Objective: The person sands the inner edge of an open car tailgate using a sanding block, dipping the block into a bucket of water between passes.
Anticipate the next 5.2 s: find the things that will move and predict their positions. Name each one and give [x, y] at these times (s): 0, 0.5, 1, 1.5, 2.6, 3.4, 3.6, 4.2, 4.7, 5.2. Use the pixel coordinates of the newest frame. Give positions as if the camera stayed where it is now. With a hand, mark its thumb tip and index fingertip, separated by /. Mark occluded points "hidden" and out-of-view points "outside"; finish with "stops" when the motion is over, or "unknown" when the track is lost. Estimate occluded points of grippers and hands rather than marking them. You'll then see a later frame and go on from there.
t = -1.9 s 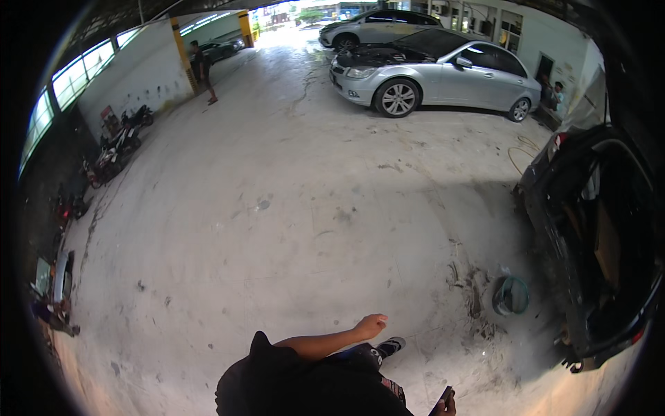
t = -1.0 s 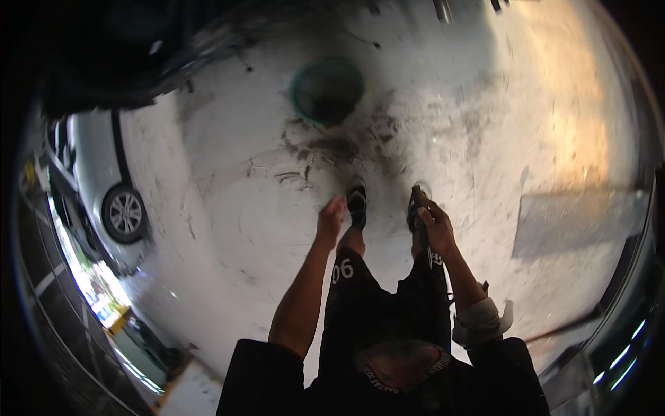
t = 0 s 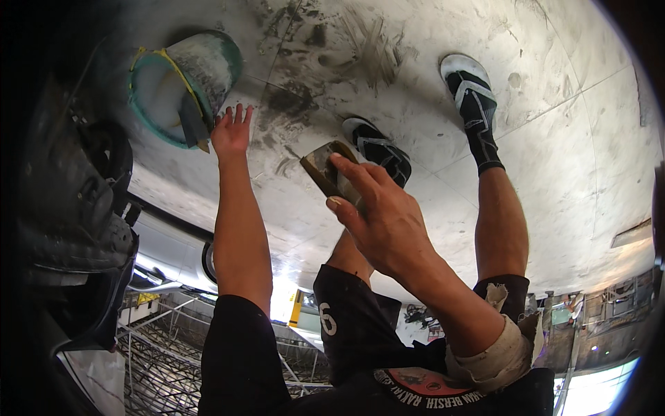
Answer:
dark sanding block: [335, 177] [339, 183] [399, 238] hidden hidden hidden hidden hidden hidden hidden
left hand: [226, 113]/[218, 111] [226, 108]/[224, 103] [248, 192]/[252, 166] outside unknown
right hand: [337, 202]/[343, 158] [338, 196]/[342, 155] [384, 220]/[388, 175] unknown

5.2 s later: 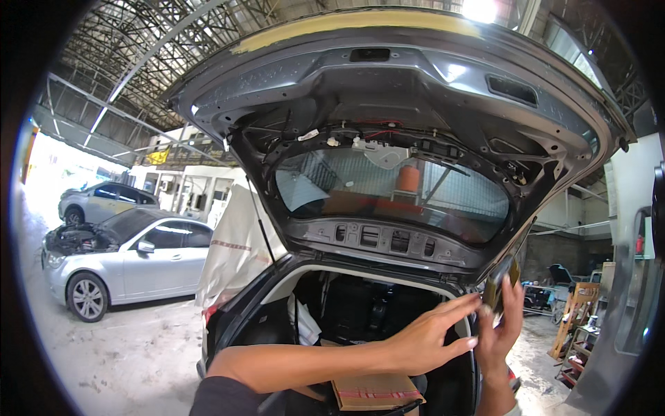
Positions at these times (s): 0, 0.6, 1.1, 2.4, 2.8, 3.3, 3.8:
dark sanding block: [500, 285] [389, 13] [392, 1] [260, 25] [269, 17] [266, 20] [271, 23]
dark grey car tailgate: [390, 144] [390, 137] [384, 137] [377, 140] [372, 140] [369, 142] [367, 143]
left hand: [471, 338]/[477, 296] [247, 47]/[240, 22] [220, 53]/[223, 39] [179, 75]/[186, 72] stops
right hand: [486, 303]/[504, 273] [395, 22]/[351, 11] [410, 11]/outside [271, 36]/[240, 46] [292, 28]/[261, 40] [284, 32]/[253, 44] [292, 30]/[256, 44]

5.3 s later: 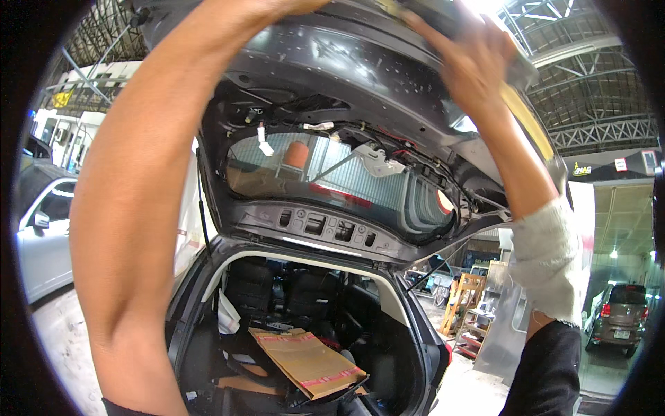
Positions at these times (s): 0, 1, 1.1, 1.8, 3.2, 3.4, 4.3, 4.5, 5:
dark sanding block: [462, 31] [521, 95] [505, 82] [533, 124] [499, 68] [532, 109] [502, 79] [557, 149] [560, 164]
dark grey car tailgate: [359, 140] [412, 155] [417, 158] [408, 158] [404, 153] [383, 143] [407, 154] [419, 154] [399, 158]
right hand: [460, 52]/[415, 25] [510, 107]/[487, 81] [494, 91]/[461, 60] [525, 120]/[513, 99] [468, 57]/[444, 27] [518, 105]/[495, 85] [487, 77]/[462, 55] [550, 152]/[543, 136] [551, 161]/[546, 150]

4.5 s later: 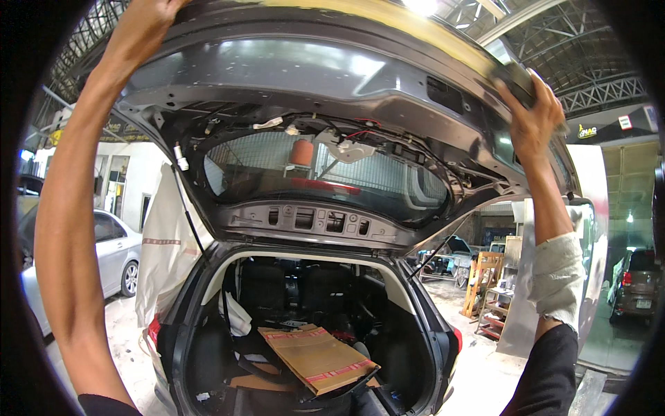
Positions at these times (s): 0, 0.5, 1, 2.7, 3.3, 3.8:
dark sanding block: [522, 88] [535, 110] [535, 107] [525, 94] [429, 29] [396, 13]
dark grey car tailgate: [338, 130] [355, 140] [353, 138] [354, 141] [322, 134] [290, 132]
left hand: outside outside/[158, 1] outside [129, 16]/[129, 7] [161, 8]/[153, 11] [172, 1]/[159, 11]
right hand: [513, 95]/[498, 75] [524, 108]/[510, 95] [525, 109]/[510, 94] [518, 110]/[498, 92] [420, 48]/[365, 27] [399, 35]/[349, 15]

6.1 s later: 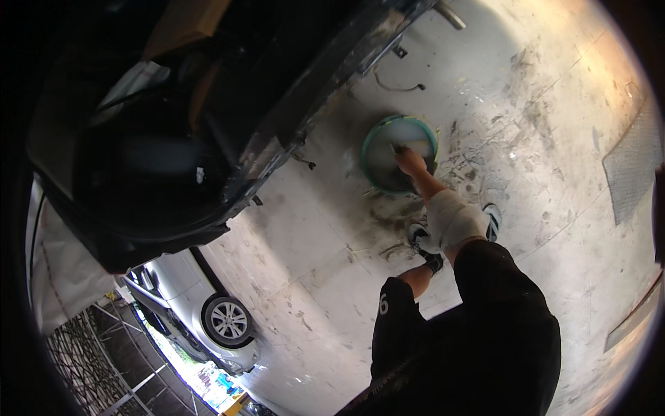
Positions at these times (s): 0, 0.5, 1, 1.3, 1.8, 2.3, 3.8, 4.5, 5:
dark sanding block: [399, 152] [408, 142] [417, 132] [481, 156] hidden hidden hidden hidden hidden
right hand: [398, 154]/[400, 148] [396, 149]/[401, 146] [411, 133]/[404, 122] [484, 99]/[482, 85] unknown

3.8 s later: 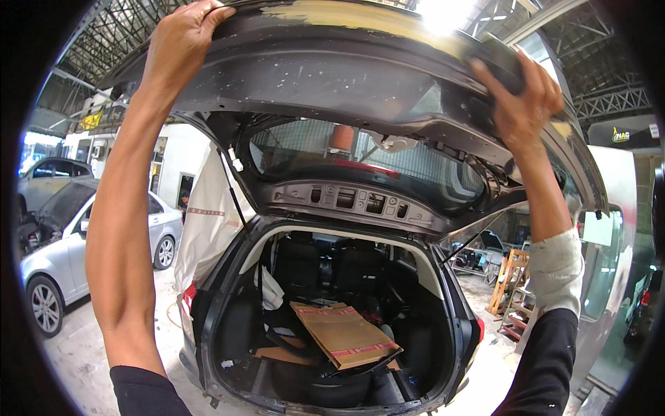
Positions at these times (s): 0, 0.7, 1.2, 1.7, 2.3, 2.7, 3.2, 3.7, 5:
dark sanding block: [507, 71] [393, 15] [352, 9] [471, 46] [480, 59] [511, 73] [532, 86] [526, 81] [531, 75]
dark grey car tailgate: [369, 120] [352, 111] [390, 121] [409, 127] [409, 132] [410, 132] [408, 129] [408, 129] [399, 122]
left hand: [222, 12]/[219, 7] [229, 10]/[222, 15] [224, 11]/[228, 4] [219, 9]/[212, 10] [212, 10]/[206, 12] [211, 5]/[206, 8] [202, 10]/[198, 9] [199, 10]/[197, 7] outside
right hand: [489, 73]/[457, 54] [387, 34]/[351, 17] [334, 23]/[303, 6] [461, 60]/[428, 38] [467, 60]/[448, 33] [498, 75]/[477, 53] [525, 90]/[508, 70] [512, 80]/[501, 58] [515, 79]/[498, 61]

